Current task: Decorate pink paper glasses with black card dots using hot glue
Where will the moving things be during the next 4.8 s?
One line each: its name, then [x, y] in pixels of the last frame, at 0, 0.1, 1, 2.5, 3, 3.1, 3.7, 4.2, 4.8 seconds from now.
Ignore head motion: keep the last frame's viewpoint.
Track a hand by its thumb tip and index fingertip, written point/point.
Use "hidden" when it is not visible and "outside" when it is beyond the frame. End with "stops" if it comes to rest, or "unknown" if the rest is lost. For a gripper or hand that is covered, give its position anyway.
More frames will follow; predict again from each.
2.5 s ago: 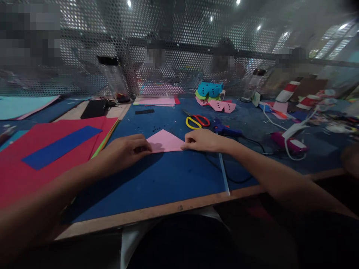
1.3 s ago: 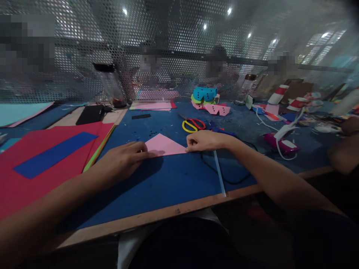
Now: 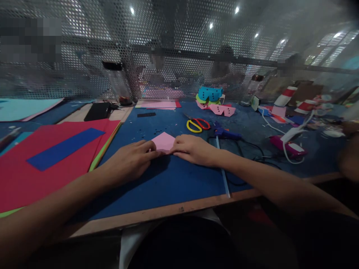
left hand: [149, 157]/[164, 155] [150, 157]/[165, 155] [152, 155]/[161, 153] [148, 151]/[161, 151] [153, 156]/[163, 154] [153, 156]/[163, 154] [151, 156]/[161, 154] [149, 154]/[158, 152] [146, 153]/[151, 154]
right hand: [175, 154]/[170, 155] [175, 155]/[170, 154] [179, 152]/[181, 151] [180, 147]/[176, 146] [177, 151]/[167, 151] [177, 151]/[168, 151] [180, 150]/[175, 152] [180, 147]/[179, 148] [186, 148]/[183, 148]

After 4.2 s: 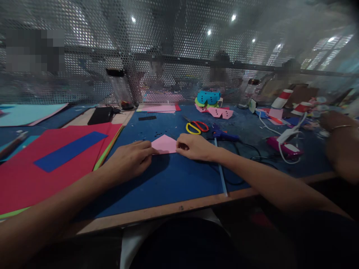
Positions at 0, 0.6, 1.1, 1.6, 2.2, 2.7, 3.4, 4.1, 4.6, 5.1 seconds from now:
folded pink paper sheet: [165, 146] [165, 146] [165, 146] [165, 147] [163, 146] [163, 143] [164, 145] [165, 145] [165, 145] [167, 116]
left hand: [150, 155]/[159, 154] [147, 155]/[152, 156] [144, 154]/[145, 155] [139, 154]/[139, 156] [147, 152]/[150, 154] [155, 156]/[166, 155] [152, 158]/[159, 159] [154, 154]/[156, 156] [156, 147]/[157, 151] [172, 135]/[173, 134]
right hand: [180, 149]/[179, 150] [185, 149]/[183, 150] [189, 149]/[186, 149] [198, 148]/[192, 150] [179, 152]/[172, 153] [182, 154]/[173, 154] [185, 152]/[182, 155] [181, 151]/[184, 150] [181, 151]/[184, 150] [176, 138]/[180, 139]

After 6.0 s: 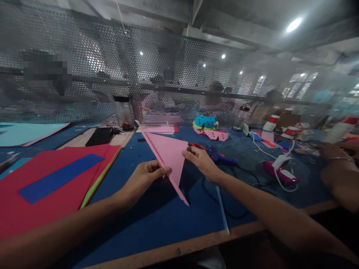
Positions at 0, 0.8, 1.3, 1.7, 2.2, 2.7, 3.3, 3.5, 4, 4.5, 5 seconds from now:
folded pink paper sheet: [170, 155] [181, 183] [183, 185] [183, 186] [181, 182] [180, 179] [162, 174] [164, 188] [166, 193] stops
left hand: [173, 168]/[169, 175] [180, 194]/[179, 198] [180, 194]/[176, 201] [179, 185]/[173, 192] [176, 178]/[173, 187] [174, 175]/[171, 183] [155, 170]/[153, 172] [155, 180]/[155, 183] [156, 180]/[158, 179] [154, 180]/[164, 184] [155, 183]/[162, 186]
right hand: [182, 152]/[183, 157] [179, 165]/[183, 167] [177, 167]/[183, 168] [177, 166]/[183, 167] [177, 162]/[185, 165] [180, 157]/[186, 161] [195, 143]/[196, 138] [177, 165]/[175, 163] [175, 174]/[175, 175] [176, 174]/[175, 175] [170, 214]/[167, 192]

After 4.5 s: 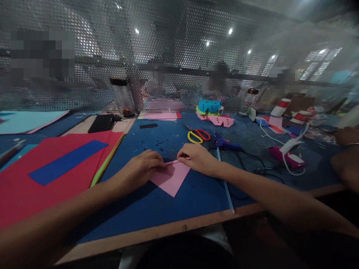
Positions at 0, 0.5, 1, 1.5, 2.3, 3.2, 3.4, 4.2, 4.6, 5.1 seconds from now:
left hand: [158, 164]/[169, 168] [160, 167]/[167, 170] [159, 175]/[165, 172] [163, 176]/[161, 177] [165, 176]/[168, 175] [165, 176]/[164, 175] [165, 177]/[165, 175] [166, 177]/[171, 172] [165, 178]/[172, 175] [165, 177]/[170, 176]
right hand: [180, 158]/[180, 160] [176, 195]/[172, 175] [175, 186]/[171, 171] [174, 175]/[178, 176] [175, 173]/[177, 170] [176, 177]/[173, 173] [176, 176]/[172, 173] [176, 175]/[175, 172] [176, 175]/[174, 171] [175, 172]/[170, 170]

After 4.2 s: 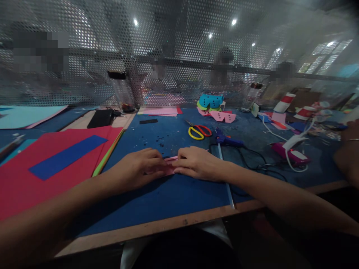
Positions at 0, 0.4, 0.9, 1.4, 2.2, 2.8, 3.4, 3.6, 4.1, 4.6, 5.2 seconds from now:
left hand: [166, 173]/[171, 167] [165, 174]/[172, 171] [165, 173]/[170, 171] [168, 170]/[168, 172] [167, 171]/[170, 169] [171, 170]/[168, 166] [161, 174]/[168, 165] [158, 175]/[168, 167] [164, 174]/[168, 168] [170, 171]/[166, 168] [162, 175]/[169, 167]
right hand: [176, 171]/[175, 167] [177, 171]/[174, 166] [175, 168]/[170, 166] [175, 170]/[171, 164] [182, 171]/[170, 163] [179, 170]/[173, 163] [183, 170]/[171, 163] [184, 170]/[171, 163] [175, 171]/[171, 163] [174, 171]/[172, 162] [187, 168]/[172, 164]

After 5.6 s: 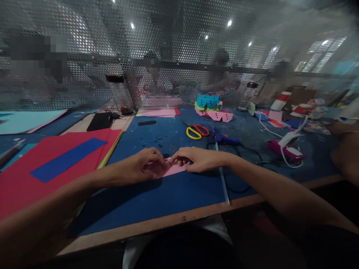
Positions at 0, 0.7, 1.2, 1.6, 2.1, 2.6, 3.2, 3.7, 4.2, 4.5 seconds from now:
folded pink paper sheet: [170, 168] [170, 167] [169, 167] [167, 163] [164, 155] [162, 150] [162, 148] [165, 152] [161, 162] [162, 168]
left hand: [157, 176]/[167, 168] [158, 168]/[165, 167] [162, 162]/[166, 156] [158, 159]/[162, 159] [157, 152]/[158, 152] [155, 149]/[156, 149] [155, 146]/[155, 146] [157, 149]/[155, 148] [158, 156]/[158, 154] [158, 159]/[160, 159]
right hand: [190, 167]/[170, 165] [181, 156]/[182, 155] [179, 154]/[181, 154] [184, 137]/[182, 138] [199, 131]/[200, 130] [196, 133]/[198, 129] [170, 156]/[171, 156] [169, 153]/[175, 154] [174, 156]/[175, 152] [172, 172]/[172, 163]

